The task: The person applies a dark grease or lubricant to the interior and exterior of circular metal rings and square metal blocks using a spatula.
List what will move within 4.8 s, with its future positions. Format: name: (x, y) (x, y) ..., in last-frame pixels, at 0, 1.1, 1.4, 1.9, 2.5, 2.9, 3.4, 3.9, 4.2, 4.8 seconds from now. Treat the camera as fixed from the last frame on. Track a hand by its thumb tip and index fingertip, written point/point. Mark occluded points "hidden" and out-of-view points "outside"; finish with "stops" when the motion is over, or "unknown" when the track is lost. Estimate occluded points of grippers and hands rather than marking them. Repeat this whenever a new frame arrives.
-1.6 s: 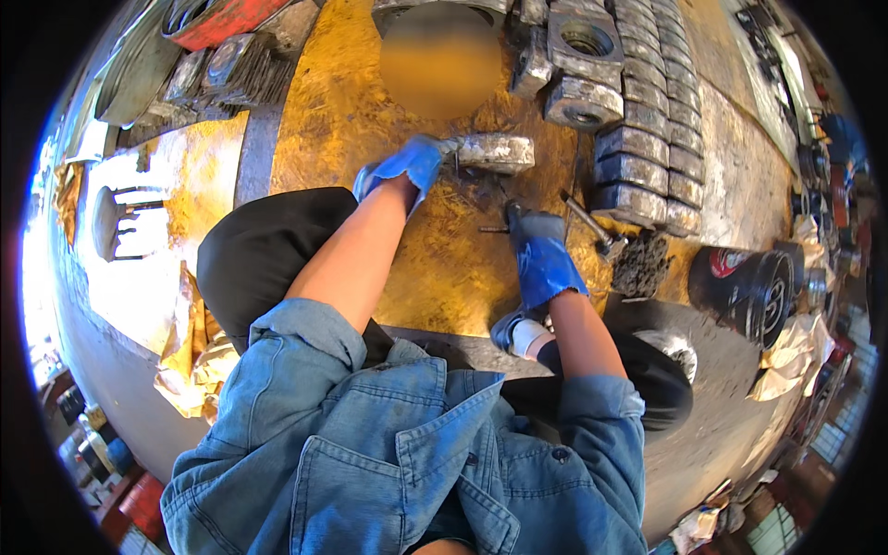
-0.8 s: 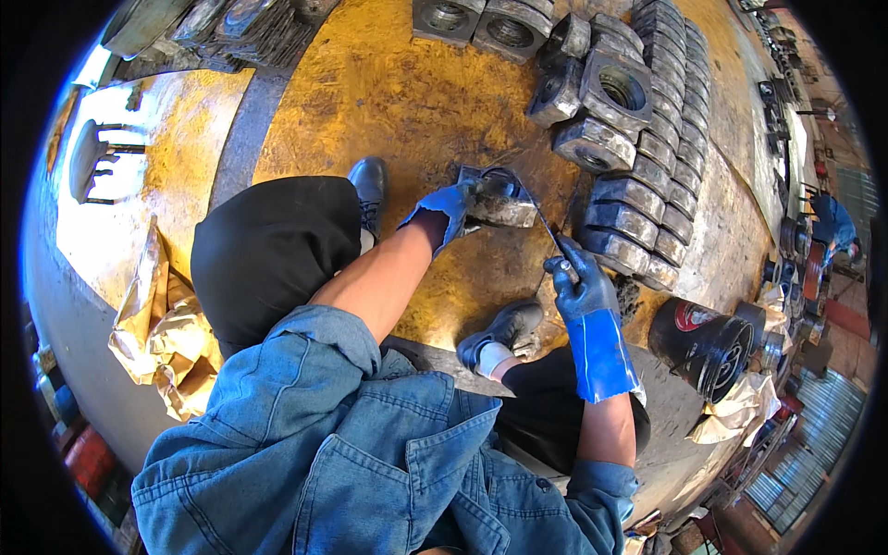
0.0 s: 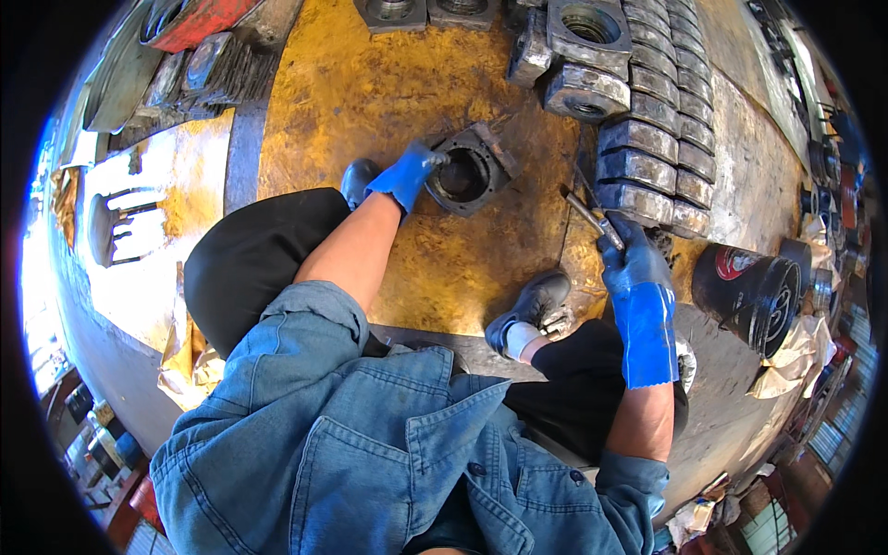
dark metal ring: hidden hidden hidden hidden outside (534, 21) (520, 68) (485, 55) (487, 62) (503, 19)
long metal spatula with crossbar: (597, 205) (593, 216) (599, 217) (625, 192) (692, 192) (614, 159) (605, 132) (599, 142) (599, 150) (612, 124)
left hand: (458, 159)/(461, 149) (479, 194)/(466, 177) (467, 210)/(464, 184) (456, 177)/(453, 167) outside (485, 10)/outside (507, 60)/(518, 38) (477, 33)/(479, 21) (475, 40)/(473, 28) (464, 5)/outside
right hand: (619, 258)/(624, 224) (608, 261)/(609, 227) (613, 256)/(615, 221) (635, 231)/(636, 203) (695, 207)/(672, 188) (617, 168)/(574, 143) (615, 192)/(601, 167) (630, 249)/(643, 202) (634, 240)/(640, 195) (624, 203)/(626, 173)

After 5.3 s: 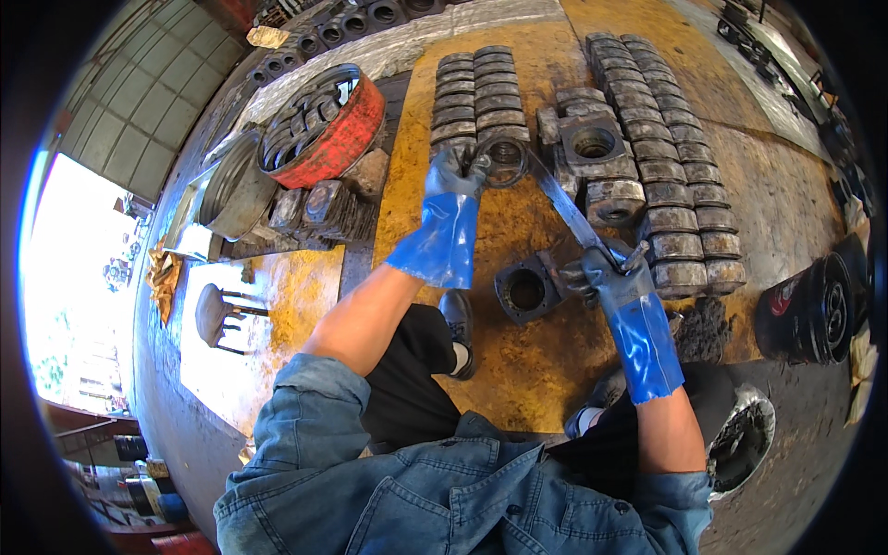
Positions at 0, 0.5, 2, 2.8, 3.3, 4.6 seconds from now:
dark metal ring: (501, 162) (504, 168) (532, 196) (525, 192) (521, 180) (528, 165)
long metal spatula with crossbar: (572, 215) (570, 230) (606, 251) (585, 250) (577, 241) (600, 222)
left hand: (469, 165)/(457, 152) (496, 172)/(492, 169) (502, 187)/(504, 178) (500, 185)/(499, 176) (492, 178)/(499, 170) (507, 173)/(516, 170)
right hand: (588, 259)/(583, 254) (583, 256)/(576, 256) (636, 259)/(621, 259) (632, 261)/(623, 267) (623, 255)/(614, 264) (664, 251)/(641, 243)

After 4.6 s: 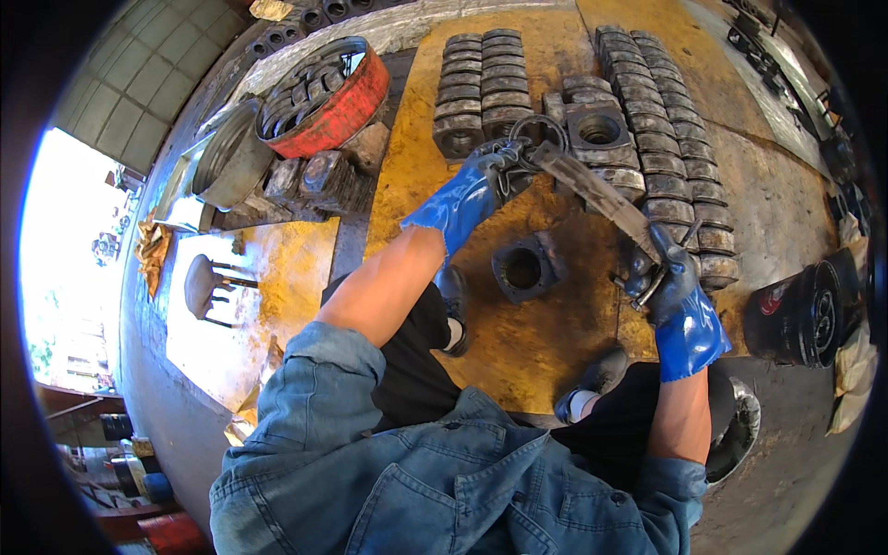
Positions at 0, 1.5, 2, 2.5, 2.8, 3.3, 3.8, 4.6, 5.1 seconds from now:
dark metal ring: (538, 143) (563, 186) (546, 184) (543, 180) (548, 183) (559, 163) (567, 168) (508, 222) (508, 241)
long metal spatula with crossbar: (608, 203) (792, 414) (662, 214) (597, 237) (600, 234) (597, 212) (604, 213) (557, 255) (558, 266)
left hand: (517, 149)/(526, 147) (513, 179)/(522, 171) (529, 176)/(530, 170) (535, 179)/(529, 167) (543, 197)/(542, 183) (538, 203)/(538, 182) (562, 194)/(564, 188) (499, 220)/(485, 213) (486, 228)/(483, 230)
right hand: (668, 235)/(646, 226) (779, 450)/(778, 432) (698, 275)/(684, 257) (630, 262)/(617, 261) (625, 258)/(611, 256) (626, 248)/(612, 243) (642, 248)/(623, 245) (619, 311)/(604, 280) (619, 310)/(595, 281)

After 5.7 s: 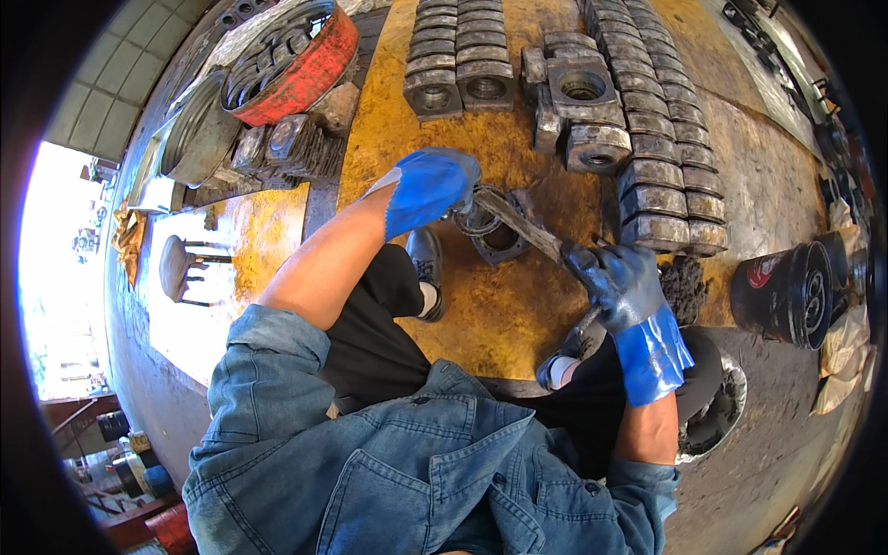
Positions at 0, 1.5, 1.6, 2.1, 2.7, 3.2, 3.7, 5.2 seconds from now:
dark metal ring: (479, 212) (508, 125) (505, 124) (503, 110) (507, 125) (519, 121) (548, 139) (506, 153)
long metal spatula with crossbar: (531, 232) (574, 192) (574, 196) (579, 194) (591, 206) (676, 175) (740, 399) (675, 441)
left hand: (459, 189)/(456, 193) (499, 139)/(491, 133) (498, 139)/(496, 132) (489, 124)/(491, 118) (485, 134)/(489, 126) (506, 132)/(510, 133) (505, 151)/(512, 147) (493, 162)/(495, 165)
right hand: (599, 285)/(583, 256) (604, 232)/(587, 229) (602, 234)/(586, 231) (596, 236)/(585, 229) (612, 237)/(602, 231) (719, 252)/(698, 227) (733, 424)/(724, 418) (665, 462)/(663, 455)

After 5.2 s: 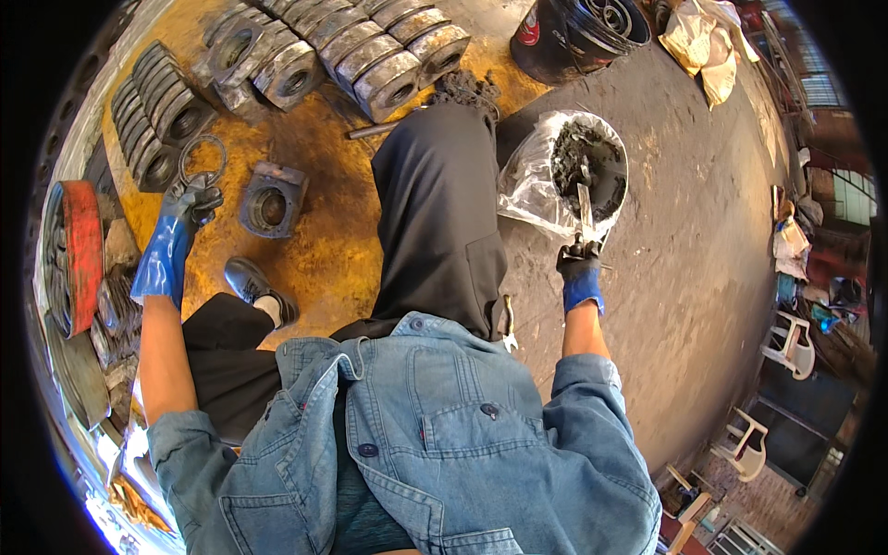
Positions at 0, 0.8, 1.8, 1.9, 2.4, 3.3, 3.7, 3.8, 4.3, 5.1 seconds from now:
dark metal ring: (203, 161) (154, 130) (177, 152) (178, 153) (174, 147) (181, 163) (188, 166) (185, 169) (170, 142) (177, 134)
long metal spatula with crossbar: (584, 218) (641, 106) (185, 140) (181, 136) (209, 116) (208, 152) (224, 147) (219, 147) (239, 147) (246, 132)
left hand: (198, 177)/(205, 177) (156, 156)/(179, 141) (186, 158)/(207, 144) (188, 168)/(203, 152) (160, 148)/(166, 131) (170, 175)/(172, 182) (176, 181)/(177, 192) (171, 183)/(173, 188) (169, 161)/(171, 158) (156, 172)/(172, 142)
right hand: (593, 241)/(585, 237) (650, 166)/(636, 151) (219, 147)/(210, 165) (219, 146)/(210, 167) (251, 126)/(237, 144) (275, 157)/(240, 135) (295, 153)/(250, 132) (285, 151)/(252, 131) (262, 176)/(258, 176) (284, 117)/(279, 143)

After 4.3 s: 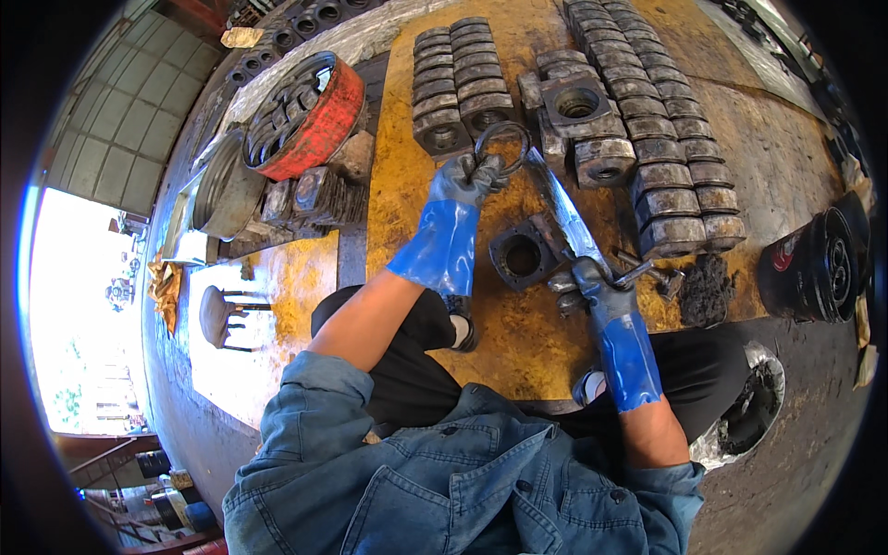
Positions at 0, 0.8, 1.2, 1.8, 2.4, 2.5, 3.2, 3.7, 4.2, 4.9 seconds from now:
dark metal ring: (502, 148) (513, 148) (510, 161) (497, 144) (515, 150) (518, 152) (514, 185) (512, 221) (509, 205) (542, 182)
long metal spatula with crossbar: (572, 222) (595, 224) (581, 227) (558, 221) (574, 222) (577, 223) (595, 236) (569, 258) (555, 236) (595, 221)
left hand: (491, 163)/(493, 161) (475, 161)/(502, 148) (470, 161)/(499, 156) (491, 154)/(508, 147) (498, 170)/(505, 158) (498, 171)/(507, 159) (498, 197)/(491, 196) (499, 225)/(488, 224) (486, 211)/(485, 208) (513, 189)/(524, 186)
right hand: (577, 266)/(569, 258) (635, 247)/(611, 256) (635, 247)/(612, 257) (613, 246)/(605, 250) (630, 245)/(620, 247) (633, 247)/(624, 247) (637, 244)/(621, 255) (589, 289)/(584, 272) (587, 298)/(596, 273) (620, 251)/(611, 237)

